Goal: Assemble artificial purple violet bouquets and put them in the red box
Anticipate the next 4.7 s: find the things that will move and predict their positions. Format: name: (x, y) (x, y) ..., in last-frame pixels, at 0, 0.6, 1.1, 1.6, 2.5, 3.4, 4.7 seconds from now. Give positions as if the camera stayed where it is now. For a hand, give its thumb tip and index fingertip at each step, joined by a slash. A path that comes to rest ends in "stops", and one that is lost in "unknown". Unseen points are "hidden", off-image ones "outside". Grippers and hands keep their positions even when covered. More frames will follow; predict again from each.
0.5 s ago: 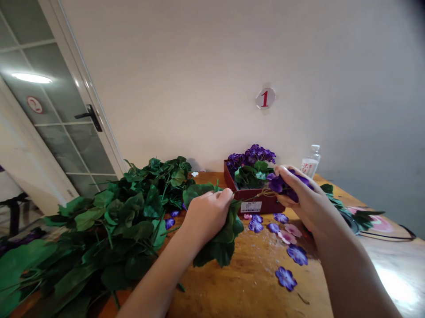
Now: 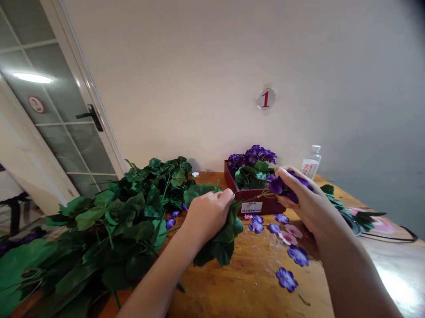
green leafy bouquet stem: (218, 228) (218, 228) (218, 229) (219, 229) (222, 236) (226, 236) (223, 270)
purple violet sprig: (286, 185) (286, 185) (282, 186) (279, 185) (267, 179) (245, 189) (266, 244)
left hand: (226, 199)/(226, 202) (226, 200)/(226, 203) (227, 200)/(225, 204) (234, 199)/(224, 207) (229, 192)/(224, 205) (236, 204)/(233, 205) (241, 196)/(241, 196)
right hand: (278, 171)/(277, 178) (277, 171)/(276, 178) (276, 173)/(273, 178) (269, 195)/(271, 174) (256, 186)/(264, 181) (250, 194)/(249, 183) (249, 192)/(244, 182)

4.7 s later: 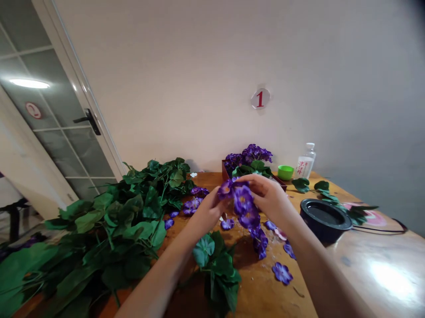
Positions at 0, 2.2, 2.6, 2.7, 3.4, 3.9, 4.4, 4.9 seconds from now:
green leafy bouquet stem: (218, 265) (221, 270) (222, 263) (223, 248) (213, 219) (212, 219) (211, 218) (209, 213)
purple violet sprig: (258, 238) (257, 236) (256, 229) (257, 216) (261, 212) (259, 211) (256, 210) hidden
purple violet sprig: (240, 201) hidden (327, 190) (326, 190) (268, 179) (266, 180) (258, 182) (254, 183)
left hand: (234, 194)/(235, 194) (229, 253)/(227, 244) (225, 242)/(222, 243) (225, 225)/(221, 230) (231, 210)/(227, 208) (229, 207)/(225, 207) (227, 206)/(224, 206) (224, 204)/(219, 211)

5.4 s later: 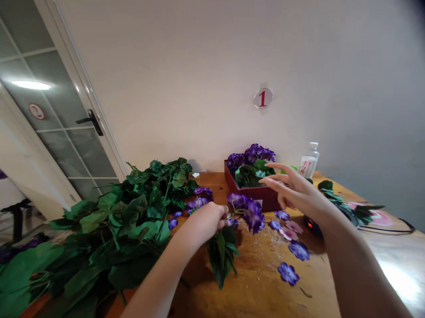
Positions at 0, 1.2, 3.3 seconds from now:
green leafy bouquet stem: (221, 246) (220, 265) (222, 197)
purple violet sprig: (244, 208) (242, 222) hidden
purple violet sprig: (195, 204) (250, 186) (223, 223)
left hand: (227, 224)/(224, 226) (235, 193)/(232, 203) (205, 185)/(208, 189)
right hand: (266, 181)/(264, 168) (235, 195)/(237, 188) (222, 223)/(218, 221)

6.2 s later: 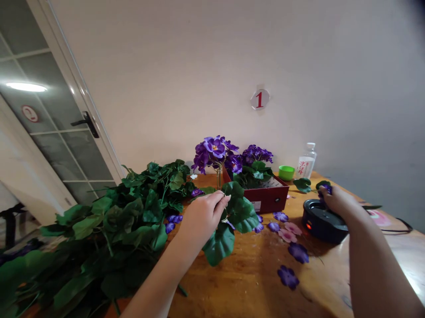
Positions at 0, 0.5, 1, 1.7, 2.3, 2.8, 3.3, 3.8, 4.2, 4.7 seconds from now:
green leafy bouquet stem: (227, 219) (228, 217) (233, 213) (210, 244) (206, 251) (206, 251) (204, 243) (210, 243) (213, 253) (212, 273)
purple violet sprig: hidden hidden hidden (280, 186) (272, 187) (271, 188) (272, 190) (273, 192) (244, 193) hidden
left hand: (228, 198)/(224, 209) (227, 198)/(223, 210) (224, 196)/(223, 204) (233, 217)/(228, 219) (229, 219)/(227, 222) (226, 218)/(225, 220) (222, 213)/(221, 215) (227, 214)/(228, 216) (220, 218)/(216, 230) (205, 207)/(205, 204)

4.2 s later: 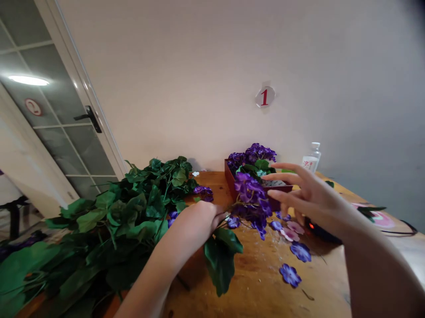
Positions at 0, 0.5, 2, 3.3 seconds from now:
green leafy bouquet stem: (219, 249) (217, 269) stops
purple violet sprig: (203, 193) (206, 193) (253, 186) (284, 183)
left hand: (225, 216)/(221, 227) (208, 204)/(208, 202) (246, 204)/(241, 200) (235, 240)/(232, 238)
right hand: (272, 191)/(272, 167) (324, 156)/(326, 158) (245, 190)/(252, 181) (263, 179)/(269, 178)

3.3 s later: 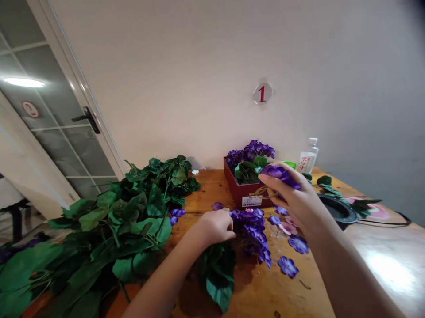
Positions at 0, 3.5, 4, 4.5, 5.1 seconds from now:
green leafy bouquet stem: (218, 263) (226, 203) stops
purple violet sprig: (279, 177) (327, 189) stops
left hand: (235, 235)/(232, 233) (221, 188)/(218, 194) stops
right hand: (260, 174)/(266, 173) (315, 188)/(321, 193) stops

